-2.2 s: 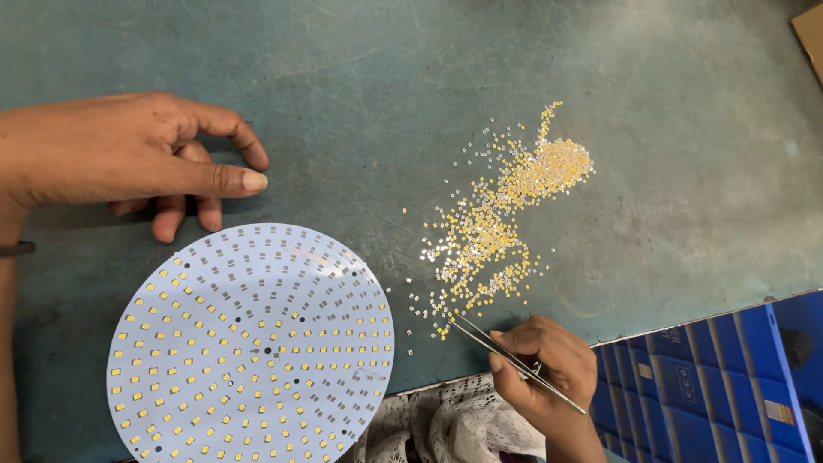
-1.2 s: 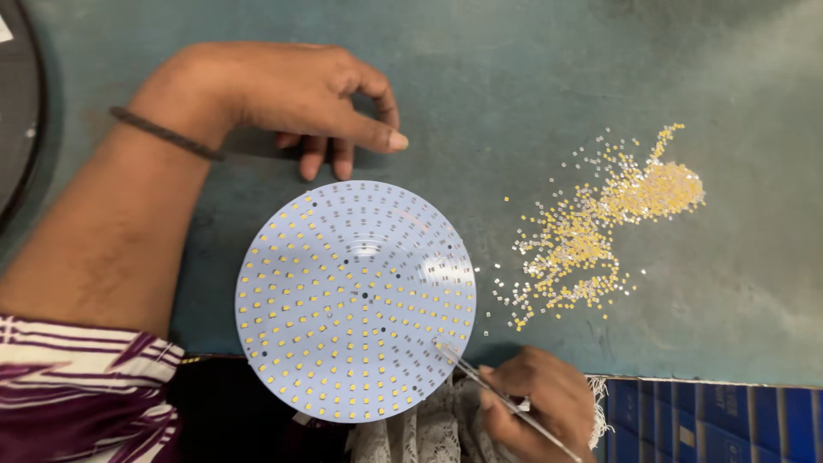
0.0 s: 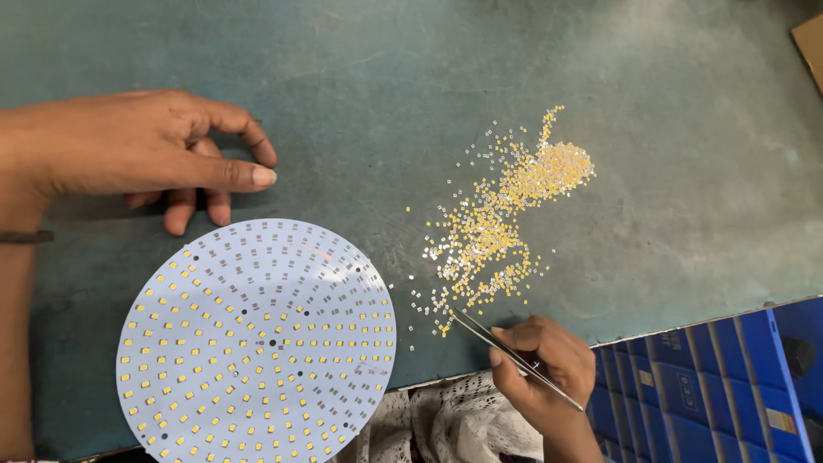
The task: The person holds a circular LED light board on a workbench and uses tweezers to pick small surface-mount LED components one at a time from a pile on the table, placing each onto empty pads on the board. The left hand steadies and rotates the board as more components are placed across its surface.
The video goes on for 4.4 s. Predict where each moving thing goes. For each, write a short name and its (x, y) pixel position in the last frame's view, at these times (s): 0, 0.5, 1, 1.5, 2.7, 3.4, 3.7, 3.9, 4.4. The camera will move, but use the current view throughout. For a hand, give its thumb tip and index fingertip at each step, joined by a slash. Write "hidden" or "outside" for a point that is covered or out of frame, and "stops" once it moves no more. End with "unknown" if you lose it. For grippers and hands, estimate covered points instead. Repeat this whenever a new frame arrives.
round white LED board: (271, 343) (271, 343) (271, 343) (271, 343) (271, 343) (271, 343) (271, 343) (271, 343) (250, 288)
metal tweezers: (517, 360) (519, 360) (470, 414) (459, 421) (451, 429) (487, 421) (513, 383) (523, 358) (483, 288)
left hand: (276, 185)/(254, 169) (278, 186)/(255, 168) (287, 175)/(276, 170) (288, 178)/(277, 170) (293, 175)/(279, 168) (290, 175)/(281, 164) (213, 108)/(213, 94) (20, 184)/(3, 121) (14, 311)/(43, 239)
right hand: (491, 346)/(512, 345) (493, 342)/(511, 341) (442, 403)/(460, 394) (431, 410)/(449, 399) (431, 418)/(446, 408) (464, 419)/(470, 399) (503, 383)/(496, 369) (526, 353)/(504, 347) (485, 278)/(481, 285)

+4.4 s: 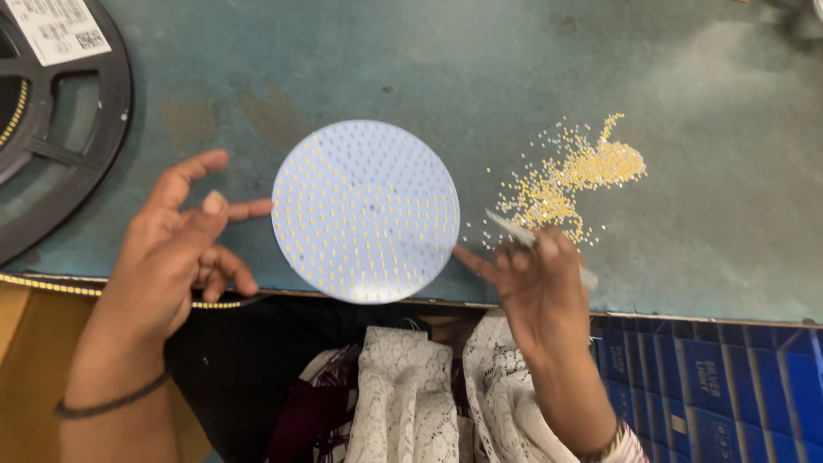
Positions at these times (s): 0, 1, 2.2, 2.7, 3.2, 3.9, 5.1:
round white LED board: (372, 207) (383, 209) (395, 211) (399, 214) (405, 219) stops
metal tweezers: (541, 247) (551, 341) (515, 339) (563, 339) (562, 333) (566, 332) (509, 360)
left hand: (215, 197)/(221, 162) (317, 167)/(280, 121) (365, 191)/(331, 133) (367, 200)/(334, 139) (371, 207)/(339, 142) (378, 209)/(346, 141) (380, 212)/(352, 149)
right hand: (545, 237)/(540, 246) (531, 329)/(545, 324) (489, 323)/(504, 322) (539, 325)/(558, 327) (538, 316)/(556, 318) (542, 315)/(560, 319) (485, 342)/(503, 343)

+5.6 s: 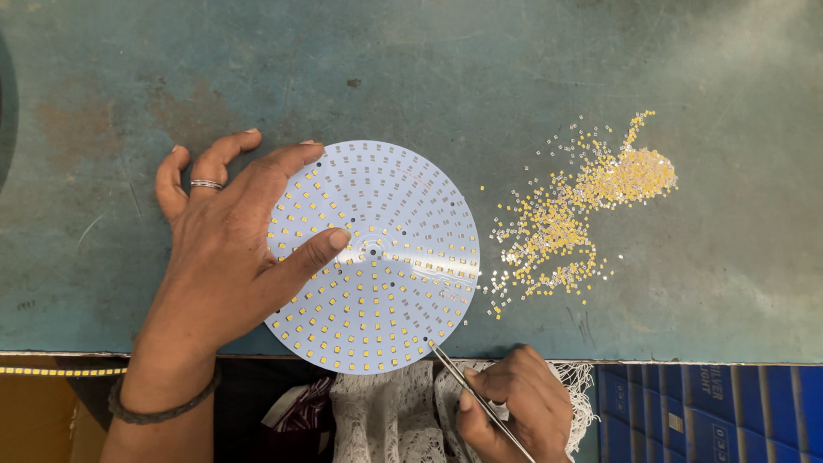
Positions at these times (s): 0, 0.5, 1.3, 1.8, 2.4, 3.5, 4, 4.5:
metal tweezers: (485, 404) (504, 397) (546, 392) (527, 387) (500, 384) (552, 375) (504, 368) (506, 357)
tiny yellow LED chip: hidden hidden (484, 324) (463, 324) (439, 325) hidden hidden hidden
right hand: (462, 385)/(482, 386) (474, 376)/(495, 377) (520, 366)/(541, 369) (499, 362)/(516, 360) (474, 360)/(495, 364) (525, 353)/(547, 356) (472, 349)/(494, 348) (475, 341)/(493, 337)

